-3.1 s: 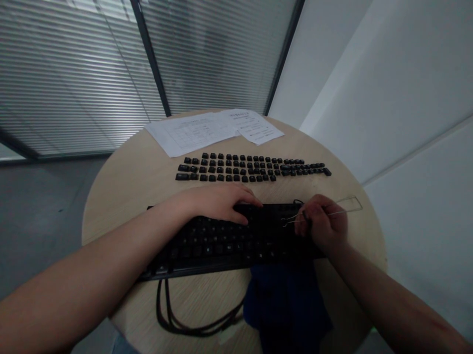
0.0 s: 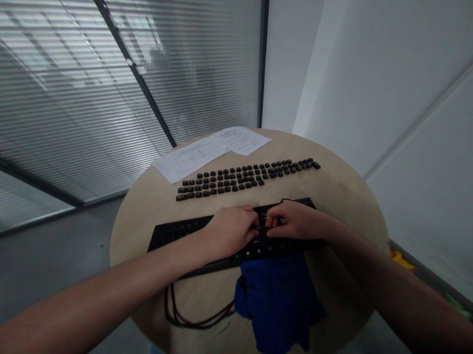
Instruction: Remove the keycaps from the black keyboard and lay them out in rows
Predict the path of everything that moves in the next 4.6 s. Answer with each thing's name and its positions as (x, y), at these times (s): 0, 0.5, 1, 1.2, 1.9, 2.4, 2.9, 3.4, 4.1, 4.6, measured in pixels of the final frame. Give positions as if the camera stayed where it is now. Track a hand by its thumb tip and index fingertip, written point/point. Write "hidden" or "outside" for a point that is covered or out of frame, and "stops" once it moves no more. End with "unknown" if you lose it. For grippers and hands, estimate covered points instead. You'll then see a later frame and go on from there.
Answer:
wire keycap puller: (279, 220) (278, 221) (277, 215) (277, 214) (292, 203) (299, 189) hidden hidden hidden (332, 202)
wide black keycap: (261, 221) (261, 221) (260, 217) (260, 215) (270, 204) (281, 188) (275, 186) (272, 185) (271, 176) (268, 174)
left hand: (254, 232)/(253, 229) (256, 229)/(254, 227) (255, 222)/(253, 219) (256, 220)/(254, 217) (245, 235)/(258, 242) (241, 239)/(258, 243) (229, 212)/(244, 210) (169, 161)/(179, 163) (172, 163)/(181, 163) (207, 194)/(215, 193)
right hand: (269, 235)/(269, 232) (270, 232)/(269, 232) (267, 223)/(265, 222) (267, 221)/(267, 222) (278, 208)/(275, 209) (286, 191)/(285, 190) (279, 189)/(280, 186) (276, 186)/(274, 185) (276, 177)/(272, 177) (331, 177)/(313, 198)

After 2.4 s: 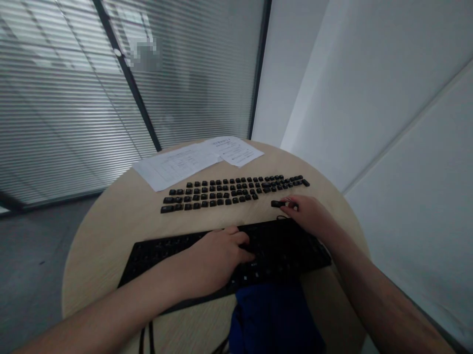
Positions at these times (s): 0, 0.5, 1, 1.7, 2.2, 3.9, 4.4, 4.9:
wire keycap puller: (294, 206) hidden hidden hidden (333, 224) (319, 227) (326, 230) (318, 227)
wide black keycap: (276, 204) (269, 201) (267, 200) (266, 191) stops
left hand: (238, 261)/(256, 264) (231, 232)/(245, 229) (163, 170)/(174, 172) (165, 171)/(175, 172) (203, 208)/(210, 207) (208, 234)/(211, 231) unknown
right hand: (282, 208)/(280, 206) (273, 204)/(273, 201) (270, 201)/(268, 199) (271, 192)/(267, 191) (333, 200)/(313, 218) (311, 225)/(309, 233) (318, 225)/(314, 233) (312, 223)/(309, 233)

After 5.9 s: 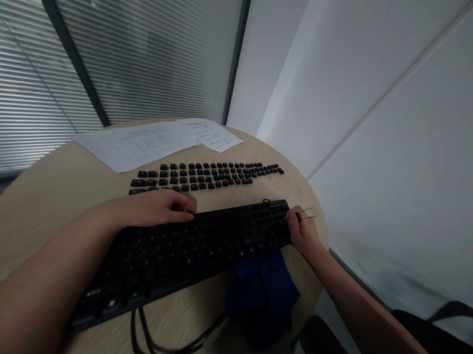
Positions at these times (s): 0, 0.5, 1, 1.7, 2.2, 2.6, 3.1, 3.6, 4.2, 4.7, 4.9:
wire keycap puller: (297, 216) (306, 212) (291, 177) (261, 201) (268, 200) (253, 208) (248, 210) (271, 175) hidden hidden hidden
small black keycap: (285, 219) (285, 220) (273, 190) (233, 193) (225, 194) (232, 201) (231, 205) (258, 177) (254, 181) stops
left hand: (192, 218)/(191, 221) (191, 220)/(190, 222) (189, 222)/(188, 222) (240, 193)/(235, 195) (231, 196)/(229, 197) (232, 204)/(234, 207) (237, 205)/(229, 200) (226, 204)/(225, 205) (224, 204)/(223, 209) stops
right hand: (290, 214)/(287, 219) (303, 204)/(298, 213) (286, 172)/(283, 180) (253, 201)/(249, 204) (256, 196)/(249, 204) (239, 203)/(233, 203) (230, 211)/(229, 207) (260, 178)/(260, 177) (255, 183)/(254, 180) stops

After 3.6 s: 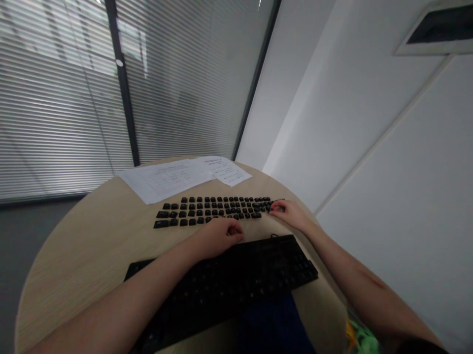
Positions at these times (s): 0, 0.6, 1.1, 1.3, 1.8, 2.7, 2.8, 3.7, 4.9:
wire keycap puller: (282, 209) hidden hidden hidden (303, 208) (322, 245) (324, 248) (315, 247) (325, 247)
left hand: (241, 238)/(240, 239) (239, 238)/(237, 243) (238, 237)/(236, 241) (239, 237)/(236, 242) (237, 238)/(236, 242) (234, 251)/(237, 249) (234, 250)/(237, 249) (235, 250)/(237, 249) (236, 246)/(237, 245)
right hand: (271, 212)/(271, 211) (266, 217)/(265, 213) (266, 216)/(265, 213) (267, 215)/(266, 212) (293, 202)/(286, 201) (325, 238)/(316, 242) (324, 237)/(317, 244) (307, 239)/(305, 247) (321, 237)/(316, 245)

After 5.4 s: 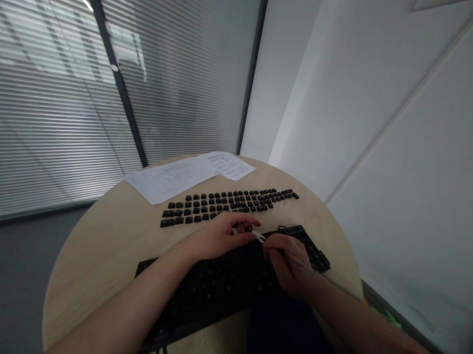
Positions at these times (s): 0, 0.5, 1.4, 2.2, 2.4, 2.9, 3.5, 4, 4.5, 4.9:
wire keycap puller: (276, 250) (289, 236) (273, 245) (311, 228) (320, 224) (343, 214) (331, 235) (325, 235) (327, 241) (335, 238)
small black keycap: (248, 228) (246, 224) (257, 239) (275, 205) stops
left hand: (256, 236)/(261, 227) (251, 231)/(249, 223) (259, 248)/(252, 240) (249, 247)/(240, 249) (250, 248)/(242, 248) (245, 249)/(244, 249) (245, 253)/(245, 249) (244, 255)/(244, 252) stops
right hand: (272, 248)/(265, 253) (286, 240)/(273, 231) (261, 244)/(257, 239) (278, 207)/(277, 205) (278, 206)/(278, 205) (349, 196)/(327, 197) (320, 225)/(323, 234) (314, 225)/(318, 234) (314, 234)/(318, 243) (330, 225)/(332, 236)

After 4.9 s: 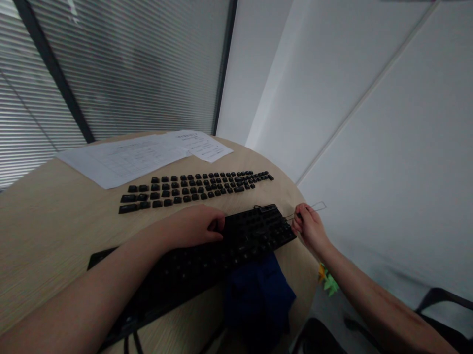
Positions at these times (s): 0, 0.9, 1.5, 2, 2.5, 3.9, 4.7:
wire keycap puller: (302, 213) (254, 221) (243, 223) (272, 189) hidden (308, 204) (291, 290)
small black keycap: (285, 220) (227, 209) (227, 214) (260, 188) (256, 186) stops
left hand: (217, 238)/(218, 235) (228, 217)/(228, 217) (228, 218)/(235, 202) (222, 221)/(228, 211) (217, 228)/(226, 223) (214, 234)/(225, 223) (234, 229)/(241, 218)
right hand: (298, 203)/(299, 212) (248, 218)/(242, 224) (234, 219)/(224, 211) (261, 193)/(258, 188) (258, 190)/(256, 187) (294, 200)/(288, 199) (287, 297)/(269, 299)

